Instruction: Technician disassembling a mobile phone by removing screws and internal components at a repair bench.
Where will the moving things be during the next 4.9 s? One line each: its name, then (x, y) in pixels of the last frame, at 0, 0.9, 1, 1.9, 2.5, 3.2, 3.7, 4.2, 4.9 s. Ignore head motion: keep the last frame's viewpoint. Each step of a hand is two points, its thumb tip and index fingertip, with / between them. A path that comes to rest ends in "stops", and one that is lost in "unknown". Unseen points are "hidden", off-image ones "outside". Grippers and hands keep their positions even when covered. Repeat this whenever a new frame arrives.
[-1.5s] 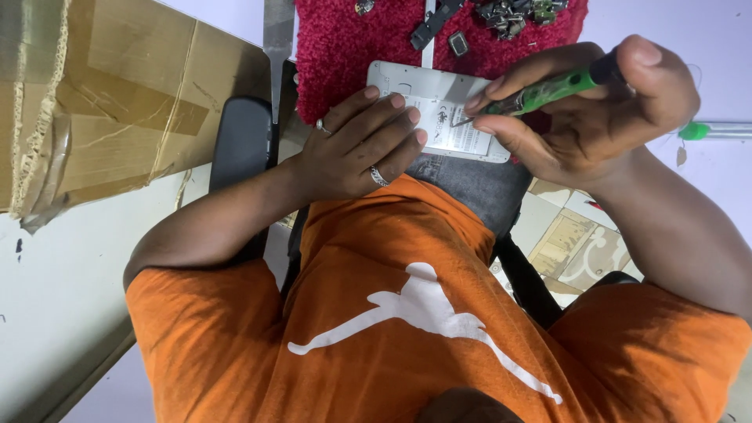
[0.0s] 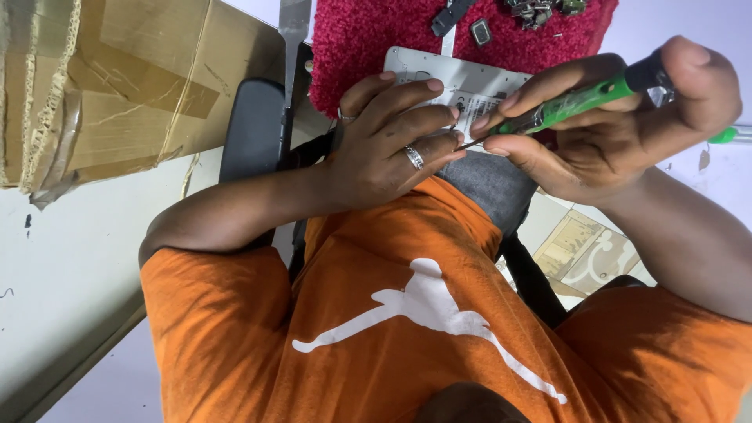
green and black screwdriver: (566, 106) (571, 120) (578, 124) (552, 133) (515, 168) (504, 150) (510, 153) (529, 137) (529, 153)
left hand: (469, 143)/(458, 138) (470, 175)/(465, 129) (460, 158)/(462, 130) (455, 145)/(459, 129) (459, 127)/(454, 132) (455, 131)/(455, 134) (456, 134)/(456, 132) (457, 130)/(458, 135) (459, 147)/(457, 131)
right hand: (673, 49)/(513, 119) (672, 79)/(521, 128) (685, 71)/(532, 131) (620, 106)/(511, 143) (483, 204)/(549, 190) (516, 156)/(526, 146) (511, 172)/(507, 140) (476, 184)/(476, 84) (481, 190)/(558, 142)

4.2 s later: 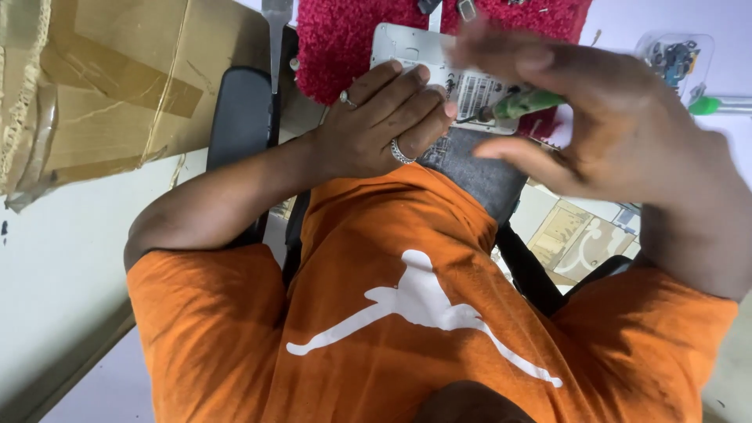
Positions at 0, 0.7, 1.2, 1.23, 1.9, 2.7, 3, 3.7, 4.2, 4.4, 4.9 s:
green and black screwdriver: (523, 105) (523, 124) (522, 122) (524, 127) (571, 52) (592, 16) (594, 14) (578, 30) (572, 33) (566, 42) (571, 38)
left hand: (449, 109)/(450, 112) (451, 127)/(449, 108) (451, 129)/(447, 107) (451, 128)/(448, 107) (451, 123)/(443, 107) (440, 126)/(418, 95) (448, 117)/(441, 103) (437, 150)/(433, 93) (427, 152)/(424, 101) stops
right hand: (471, 157)/(467, 53) (476, 166)/(552, 108) (476, 158)/(543, 104) (473, 159)/(541, 109) (509, 82)/outside (550, 21)/outside (558, 2)/(577, 8) (536, 30)/outside (517, 34)/outside (514, 40)/outside (523, 41)/outside

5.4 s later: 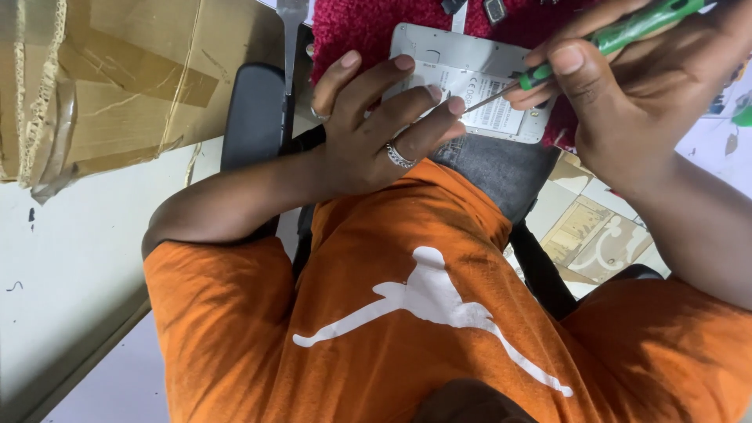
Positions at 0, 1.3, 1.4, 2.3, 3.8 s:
green and black screwdriver: (605, 41) (600, 78) (601, 77) (601, 100) (570, 131)
white mobile phone: (470, 83) (470, 83) (470, 83) (470, 83) (506, 85)
left hand: (466, 125)/(456, 105) (463, 115)/(445, 115) (462, 113)/(445, 113) (468, 152)/(460, 95) (468, 133)/(454, 109)
right hand: (566, 43)/outside (535, 83)/(657, 36) (537, 81)/(650, 35) (529, 98)/(670, 54) (524, 138)/(529, 94)

